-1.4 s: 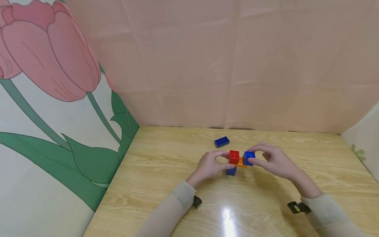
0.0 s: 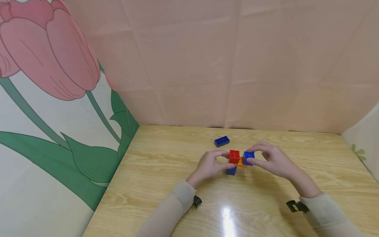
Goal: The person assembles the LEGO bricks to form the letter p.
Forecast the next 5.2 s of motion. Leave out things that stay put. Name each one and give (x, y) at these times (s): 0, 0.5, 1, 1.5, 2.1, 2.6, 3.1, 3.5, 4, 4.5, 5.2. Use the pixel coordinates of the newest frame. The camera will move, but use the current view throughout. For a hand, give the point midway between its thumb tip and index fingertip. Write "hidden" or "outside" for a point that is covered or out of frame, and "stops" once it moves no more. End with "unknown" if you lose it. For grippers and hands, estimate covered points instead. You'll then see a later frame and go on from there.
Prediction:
long flat blue LEGO brick: (221, 141) (221, 141) (221, 141) (221, 141) (221, 141) (223, 141) (231, 142) (244, 147) (258, 156) (260, 157) (260, 159)
right hand: (255, 158) (255, 157) (254, 142) (242, 137) (233, 137) (232, 141) (241, 142) (253, 148) (266, 157) (269, 158) (269, 159)

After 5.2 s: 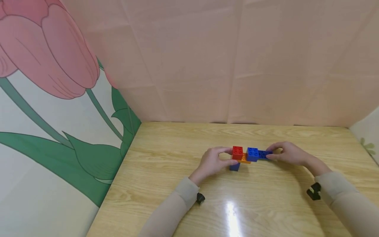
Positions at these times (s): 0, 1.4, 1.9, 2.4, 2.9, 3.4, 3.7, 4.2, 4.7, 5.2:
long flat blue LEGO brick: (265, 155) (266, 155) (267, 155) (268, 145) (264, 141) (256, 143) (251, 145) (245, 148) stops
right hand: (274, 155) (277, 156) (278, 157) (280, 147) (277, 145) (270, 148) (265, 150) (258, 153) (254, 148) (252, 149)

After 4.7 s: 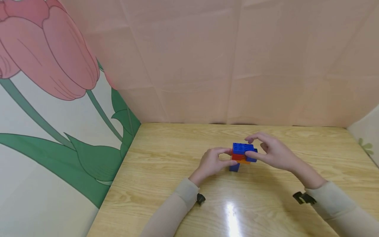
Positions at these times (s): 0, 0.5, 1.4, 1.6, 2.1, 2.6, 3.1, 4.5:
LEGO stack of blue, orange and red bricks: (237, 160) (237, 160) (237, 160) (237, 160) (237, 161) (238, 160) (238, 163) (234, 168)
left hand: (243, 157) (243, 157) (244, 157) (244, 157) (244, 157) (244, 156) (244, 159) (241, 165)
right hand: (253, 149) (252, 149) (252, 150) (253, 149) (263, 154) (261, 153) (260, 151) (250, 162)

